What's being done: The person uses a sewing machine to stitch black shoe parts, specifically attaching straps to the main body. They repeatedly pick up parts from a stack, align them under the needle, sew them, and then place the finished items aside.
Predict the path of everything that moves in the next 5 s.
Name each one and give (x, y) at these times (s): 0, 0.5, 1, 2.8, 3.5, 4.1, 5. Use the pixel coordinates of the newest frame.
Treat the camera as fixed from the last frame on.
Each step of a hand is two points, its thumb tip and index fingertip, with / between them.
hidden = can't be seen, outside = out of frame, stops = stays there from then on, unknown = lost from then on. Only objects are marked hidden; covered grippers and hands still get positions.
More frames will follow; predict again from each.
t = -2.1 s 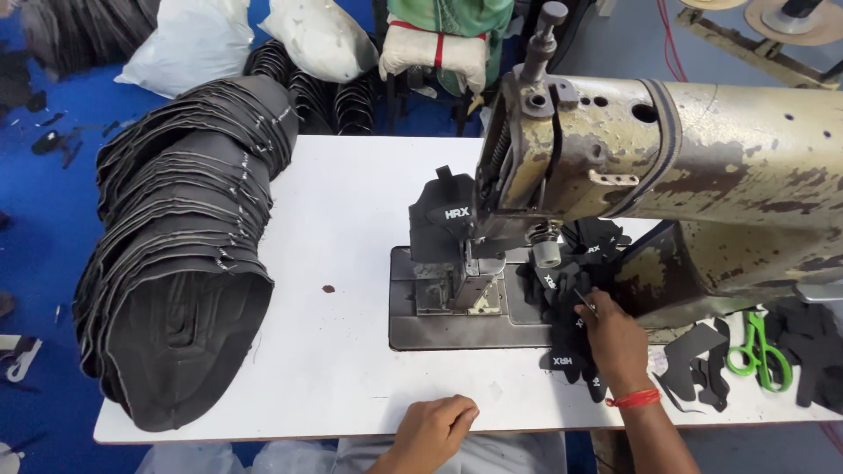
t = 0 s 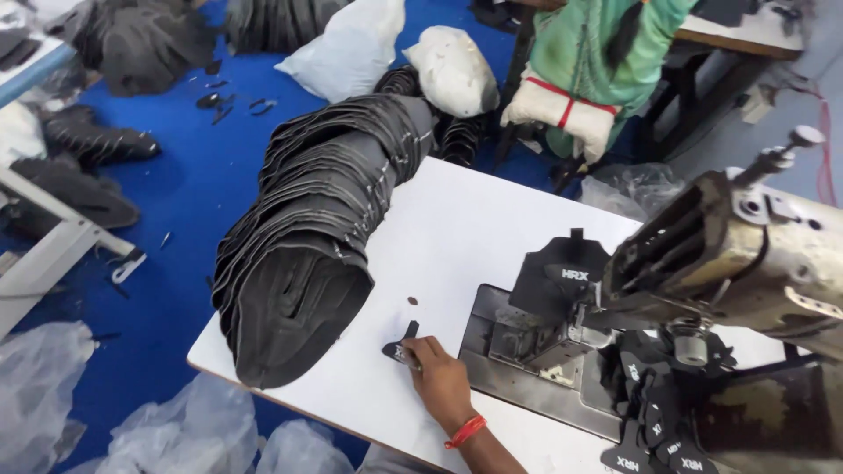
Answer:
green-handled thread snips: (411, 359) (416, 357) (419, 357) hidden (712, 464) outside (661, 470)
black HRX heel patch with strap: (400, 348) (406, 346) (405, 347) hidden outside (564, 466) (560, 443)
black shoe upper: (298, 311) (298, 311) (298, 311) (443, 394) (583, 444) (595, 429) (591, 420)

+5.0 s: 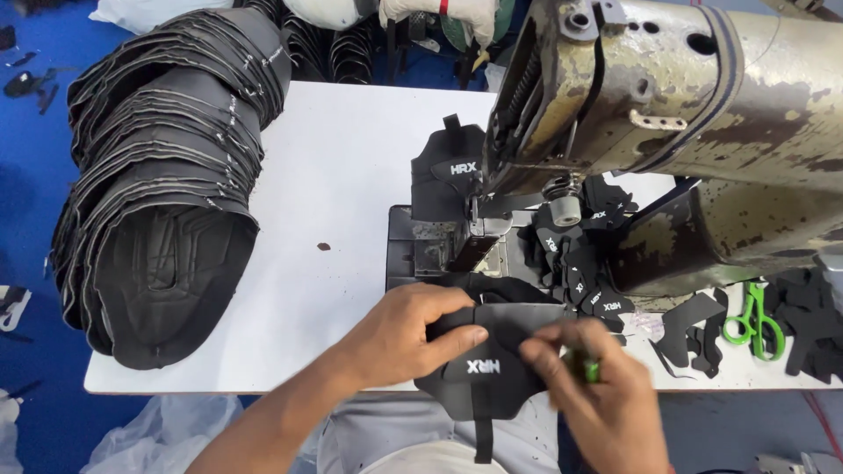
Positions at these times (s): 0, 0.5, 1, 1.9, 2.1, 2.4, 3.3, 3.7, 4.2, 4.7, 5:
green-handled thread snips: (585, 361) (554, 307) (554, 305) (552, 305) (552, 304) (555, 307) (553, 299) (543, 289) (538, 282) (524, 243) (525, 229)
black HRX heel patch with strap: (483, 365) (483, 354) (484, 353) (484, 351) (484, 350) (485, 353) (486, 344) (477, 334) (470, 322) (463, 288) (459, 269)
black shoe upper: (498, 337) (490, 335) (490, 333) (490, 335) (490, 334) (491, 335) (492, 328) (485, 322) (479, 313) (471, 284) (466, 267)
left hand: (483, 338)/(466, 325) (484, 328)/(469, 319) (484, 330)/(472, 314) (484, 328)/(468, 321) (483, 327)/(471, 320) (486, 329)/(472, 320) (485, 325)/(469, 308) (475, 313)/(465, 303) (470, 293)/(458, 295) (460, 257)/(445, 272) (457, 238)/(449, 253)
right hand: (527, 354)/(543, 340) (504, 341)/(524, 296) (502, 351)/(526, 294) (502, 354)/(529, 293) (506, 352)/(529, 289) (513, 350)/(535, 298) (505, 342)/(537, 298) (498, 330)/(528, 288) (496, 318)/(524, 274) (488, 284)/(515, 236) (486, 268)/(499, 223)

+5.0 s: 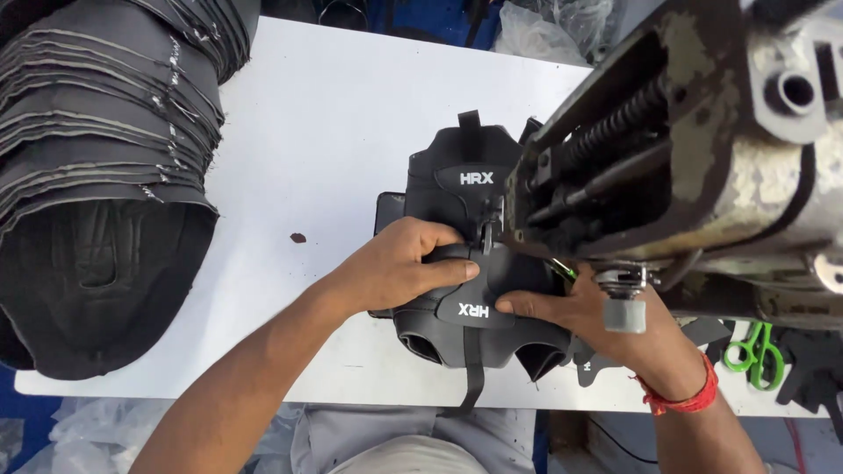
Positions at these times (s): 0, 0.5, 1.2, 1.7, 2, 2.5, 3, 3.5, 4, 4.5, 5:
green-handled thread snips: (562, 269) (572, 262) (589, 270) (577, 276) (571, 279) (562, 284) (558, 300) (553, 320) (569, 306) (566, 307) (658, 342)
black HRX heel patch with strap: (473, 308) (476, 296) (478, 283) (475, 279) (472, 274) (468, 239) (462, 232) (458, 232) (458, 236) (460, 235) (466, 269)
black shoe upper: (481, 300) (484, 289) (483, 287) (495, 287) (493, 284) (481, 275) (479, 262) (461, 249) (453, 250) (450, 253) (451, 296)
black shoe upper with HRX patch: (461, 178) (461, 178) (461, 178) (461, 178) (461, 178) (461, 178) (461, 178) (461, 178) (461, 178) (461, 178) (417, 194)
left hand: (475, 271)/(461, 282) (476, 262)/(467, 268) (432, 242)/(422, 195) (492, 302)/(455, 240) (481, 292)/(453, 235) (475, 260)/(478, 204) (469, 259)/(473, 202) (460, 249)/(441, 199) (467, 261)/(435, 211) (420, 182)/(416, 172) (389, 257)/(381, 265)
right hand: (507, 314)/(529, 251) (527, 302)/(531, 286) (515, 288)/(516, 264) (540, 283)/(505, 266) (528, 284)/(520, 265) (519, 284)/(529, 266) (538, 264)/(526, 246) (521, 292)/(532, 266) (541, 285)/(539, 260) (541, 284)/(540, 255) (652, 333)/(629, 318)

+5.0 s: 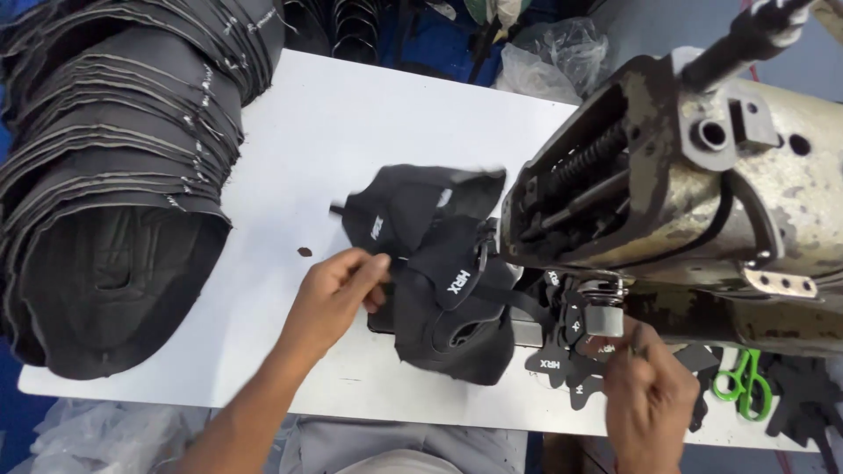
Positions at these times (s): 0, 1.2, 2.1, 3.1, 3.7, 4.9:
green-handled thread snips: (630, 349) hidden (579, 299) (548, 302) stops
black HRX heel patch with strap: (457, 280) hidden (470, 295) (469, 295) (470, 289) (466, 286)
black shoe upper: (450, 311) (450, 311) (473, 318) (485, 317) (476, 319) (475, 314)
black shoe upper with HRX patch: (415, 211) (380, 206) (332, 137) stops
left hand: (387, 266)/(379, 274) (342, 251)/(336, 244) (450, 316)/(460, 271) (460, 293)/(452, 277) (467, 308)/(453, 279) (466, 291)/(450, 275)
right hand: (623, 340)/(605, 328) (395, 261)/(440, 263) (556, 295)/(546, 286) (492, 320)/(506, 313) (503, 302)/(512, 292) (503, 293)/(511, 295)

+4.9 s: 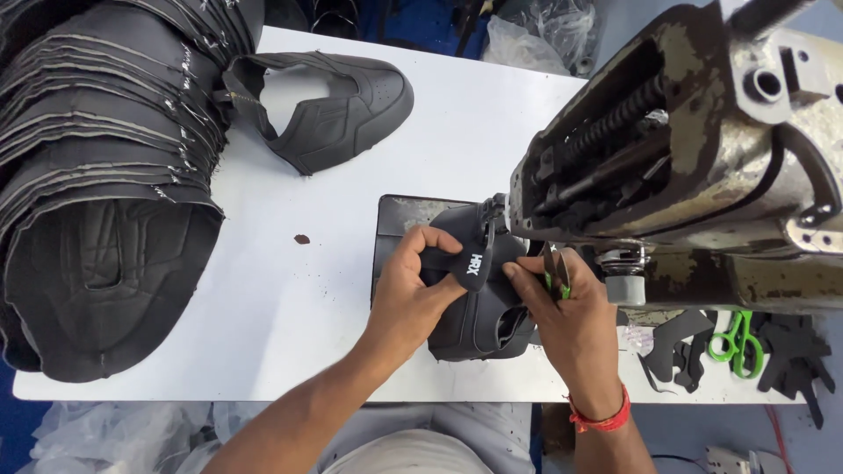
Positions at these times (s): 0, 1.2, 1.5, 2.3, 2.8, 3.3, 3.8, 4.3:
green-handled thread snips: (556, 275) (573, 272) (590, 281) (558, 268) (557, 268) (559, 273) (554, 264) (557, 302)
black HRX heel patch with strap: (474, 265) (475, 269) (476, 270) (475, 269) (474, 268) (478, 268) (471, 257) (471, 235)
black shoe upper: (477, 292) (479, 297) (481, 295) (473, 295) (468, 284) (471, 285) (467, 267) (462, 247)
left hand: (478, 269)/(459, 253) (479, 278)/(463, 267) (478, 276)/(460, 263) (477, 274)/(457, 262) (468, 258)/(474, 260) (476, 260)/(473, 257) (463, 239)/(465, 230) (467, 250)/(467, 223)
right hand: (514, 270)/(522, 271) (525, 271)/(525, 273) (542, 266)/(535, 270) (508, 270)/(523, 253) (505, 267)/(517, 245) (509, 266)/(514, 262) (516, 268)/(504, 254) (520, 279)/(529, 273)

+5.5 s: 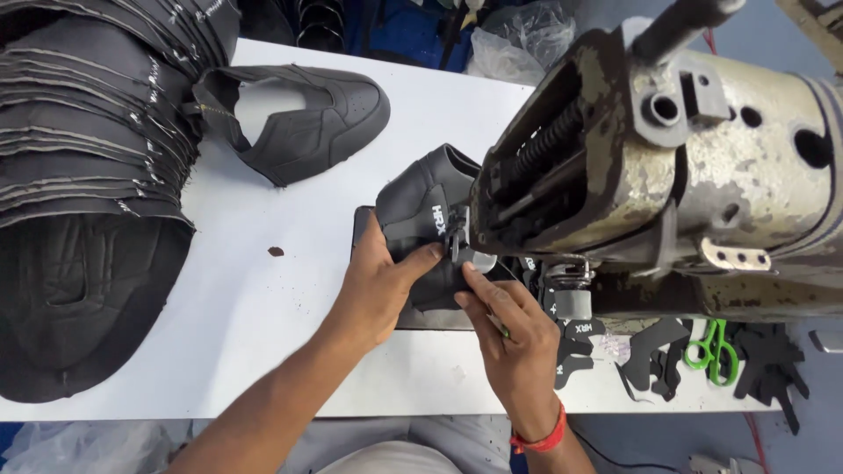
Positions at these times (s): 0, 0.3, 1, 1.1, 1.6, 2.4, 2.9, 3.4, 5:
green-handled thread snips: (498, 323) (511, 322) (531, 348) (508, 348) (485, 344) (495, 319) (509, 305) (501, 322) (546, 367)
black HRX heel patch with strap: (439, 221) (442, 224) (433, 280) (435, 277) (438, 268) (435, 265) (443, 257) (461, 221) (435, 192)
black shoe upper: (429, 230) (431, 237) (416, 283) (412, 277) (415, 285) (424, 271) (431, 263) (428, 247) (408, 201)
left hand: (442, 248)/(427, 201) (445, 252)/(425, 205) (456, 398)/(439, 398) (456, 428)/(460, 402) (434, 283)/(410, 234) (428, 294)/(438, 242) (439, 274)/(444, 217) (467, 236)/(488, 198) unknown
right hand: (463, 298)/(469, 265) (471, 298)/(476, 263) (495, 311)/(505, 278) (472, 327)/(482, 285) (470, 313)/(462, 283) (493, 302)/(474, 270) (522, 310)/(482, 260) (514, 298)/(496, 266) (528, 373)/(546, 358)

